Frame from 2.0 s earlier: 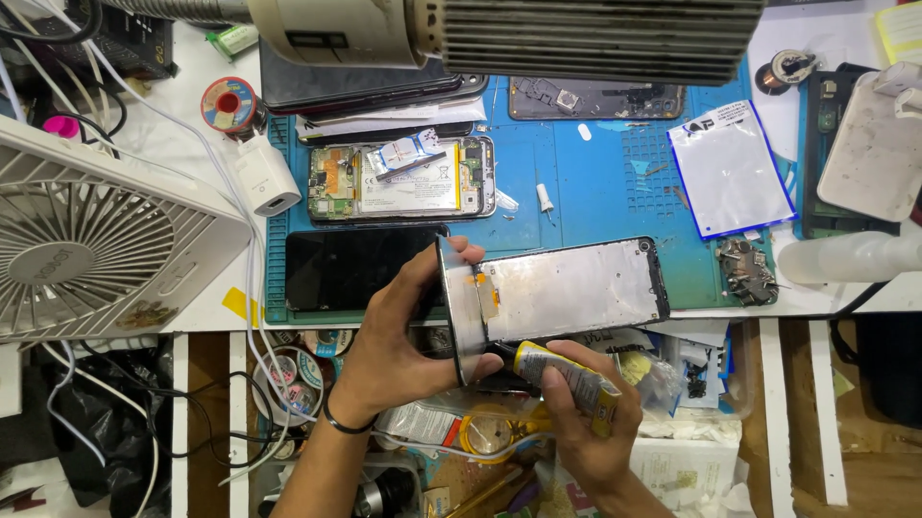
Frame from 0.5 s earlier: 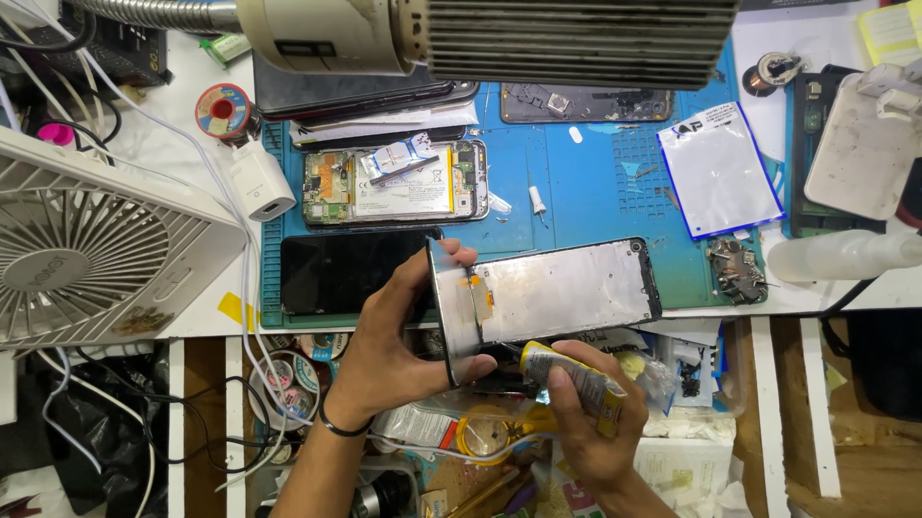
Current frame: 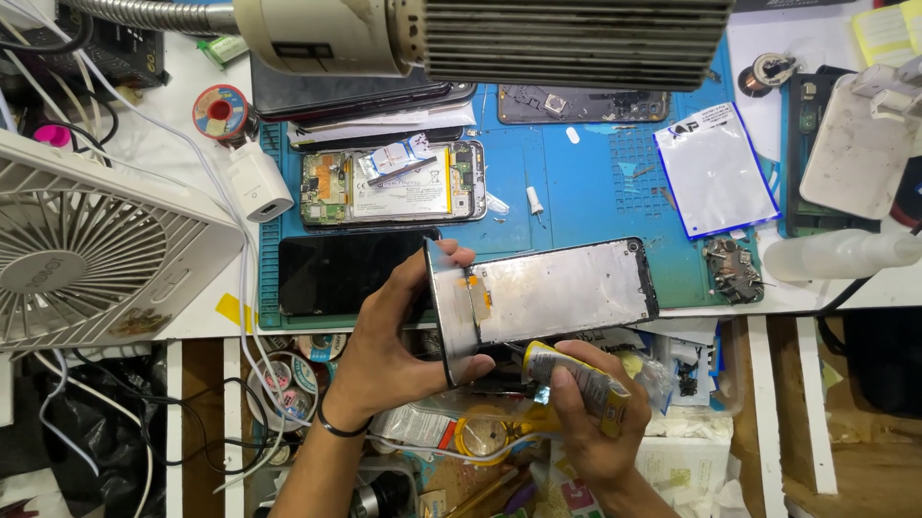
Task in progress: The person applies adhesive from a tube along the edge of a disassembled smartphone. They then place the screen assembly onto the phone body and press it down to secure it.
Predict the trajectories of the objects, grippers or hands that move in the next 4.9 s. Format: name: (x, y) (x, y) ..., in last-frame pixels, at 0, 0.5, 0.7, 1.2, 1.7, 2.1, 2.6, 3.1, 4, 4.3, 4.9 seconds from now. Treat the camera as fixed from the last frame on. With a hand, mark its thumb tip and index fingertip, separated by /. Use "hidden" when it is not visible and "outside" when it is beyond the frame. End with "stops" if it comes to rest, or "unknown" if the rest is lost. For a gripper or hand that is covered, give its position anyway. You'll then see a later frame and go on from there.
yellow adhesive tube: (576, 381) (580, 380) (583, 381) (587, 381) (591, 380) (595, 382) (602, 383) (608, 382) (617, 383) (621, 382) (630, 383)
right hand: (564, 373)/(562, 351) (568, 372)/(566, 351) (570, 373)/(571, 352) (573, 375)/(573, 354) (579, 372)/(579, 352) (583, 373)/(583, 350) (590, 373)/(591, 350) (595, 373)/(599, 351) (605, 371)/(605, 351) (607, 372)/(609, 349) (617, 371)/(616, 350)

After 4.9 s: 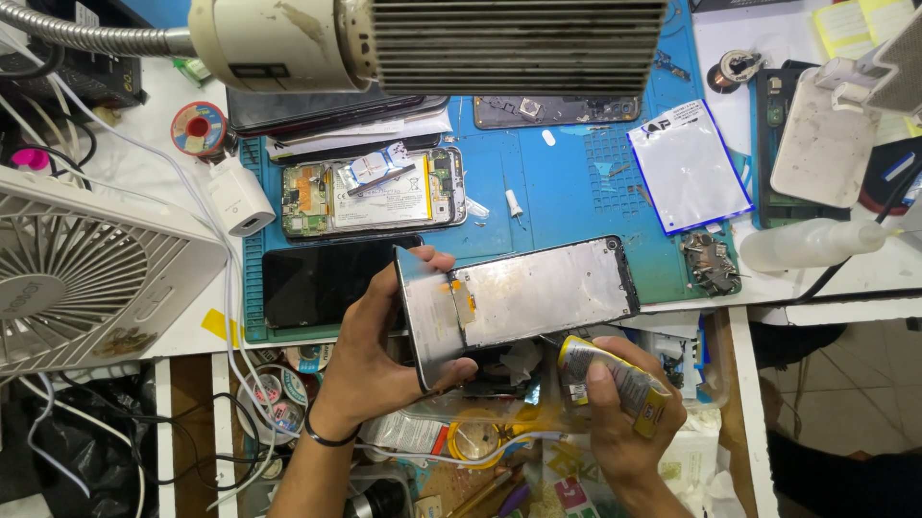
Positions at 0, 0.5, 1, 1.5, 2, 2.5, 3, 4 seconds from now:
yellow adhesive tube: (614, 378) (618, 379) (623, 378) (629, 378) (634, 379) (640, 379) (642, 378) (653, 379)
right hand: (600, 367)/(600, 347) (606, 367)/(607, 346) (610, 367)/(611, 347) (614, 366)/(615, 348) (619, 366)/(621, 348) (624, 365)/(625, 347) (628, 365)/(629, 349) (636, 366)/(640, 354)

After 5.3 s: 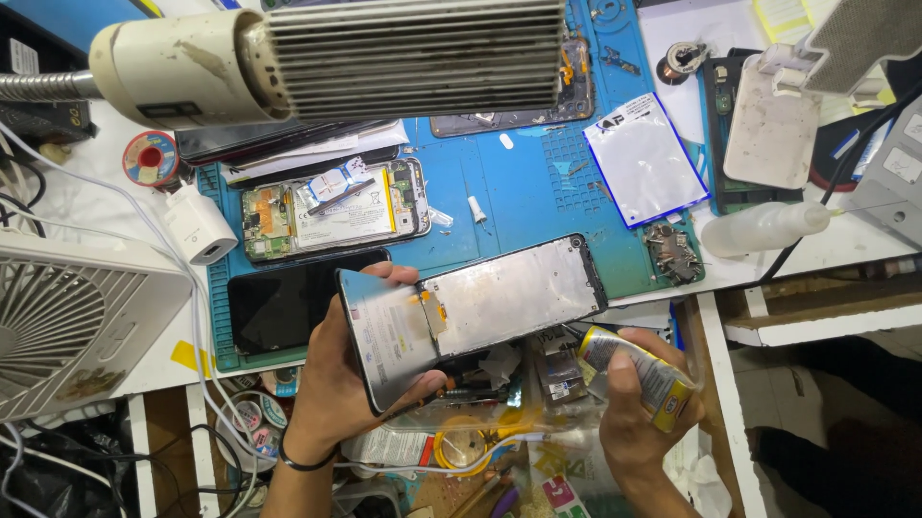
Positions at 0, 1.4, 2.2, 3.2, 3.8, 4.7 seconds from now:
yellow adhesive tube: (637, 371) (653, 371) (659, 370) (669, 367) (675, 367) (683, 363)
right hand: (623, 358)/(626, 341) (638, 355)/(639, 340) (643, 354)/(648, 339) (653, 351)/(656, 335) (660, 352)/(662, 334) (665, 346)/(670, 327)

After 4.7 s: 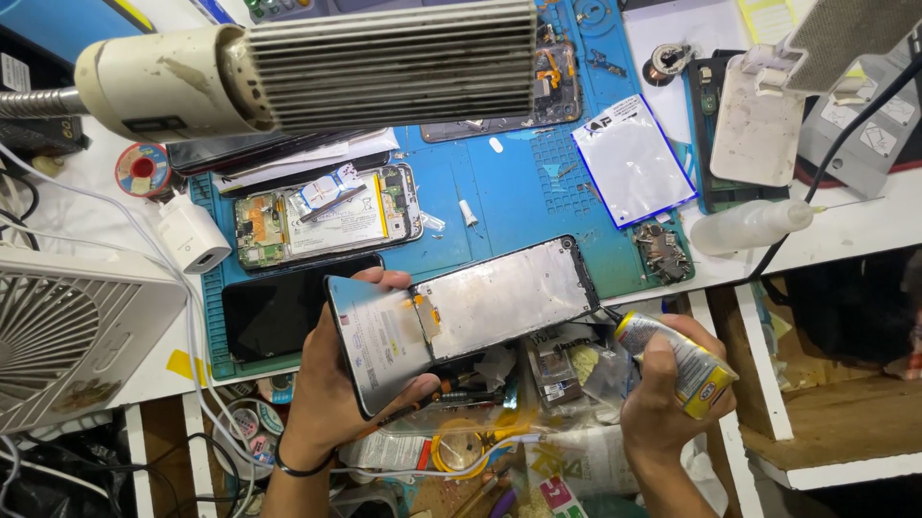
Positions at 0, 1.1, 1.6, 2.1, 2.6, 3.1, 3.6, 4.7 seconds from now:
yellow adhesive tube: (676, 360) (730, 354) (578, 393) (556, 409) (461, 495) outside outside outside
phone screen assembly, black with silver back: (380, 344) (385, 342) (387, 346) (386, 334) (423, 331) (486, 313) (516, 307) (538, 296)
left hand: (430, 376)/(385, 277) (430, 381)/(389, 283) (424, 374)/(386, 276) (426, 376)/(377, 269) (457, 397)/(406, 270) (482, 389)/(472, 267) (494, 383)/(500, 260) (510, 374)/(506, 249)
right hand: (657, 343)/(662, 325) (727, 353)/(726, 332) (571, 393)/(575, 371) (568, 404)/(541, 379) (470, 471)/(441, 460) (452, 507)/(444, 489) outside/(412, 481) outside/(431, 509)

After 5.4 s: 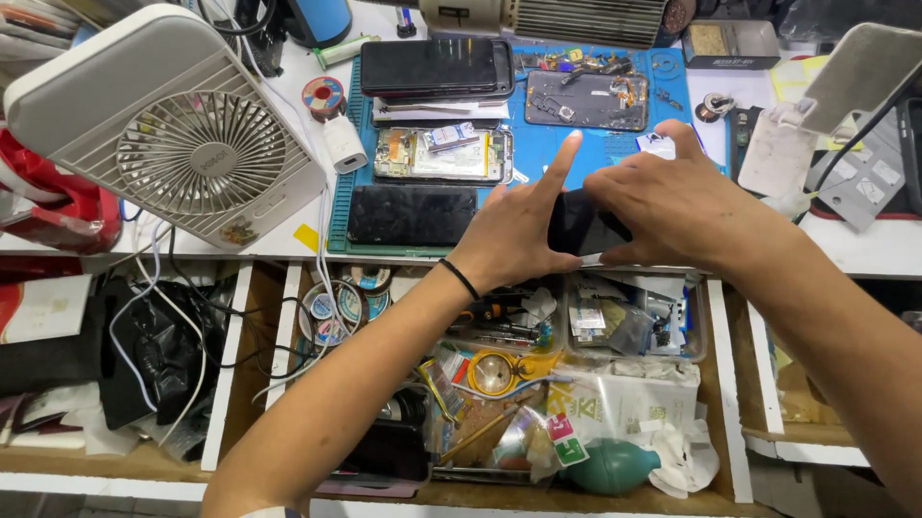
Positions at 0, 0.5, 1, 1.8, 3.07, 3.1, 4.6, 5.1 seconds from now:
yellow adhesive tube: (434, 388) hidden hidden (332, 237) (400, 199) (396, 199) (460, 205) (464, 210)
phone screen assembly, black with silver back: (594, 223) (577, 226) (577, 226) (577, 229) stops
left hand: (580, 262)/(577, 139) (457, 361)/(476, 360) (444, 393)/(434, 390) (377, 263)/(375, 229) (411, 201)/(431, 187) (402, 201)/(426, 191) (481, 209)/(486, 197) (485, 213)/(487, 204)

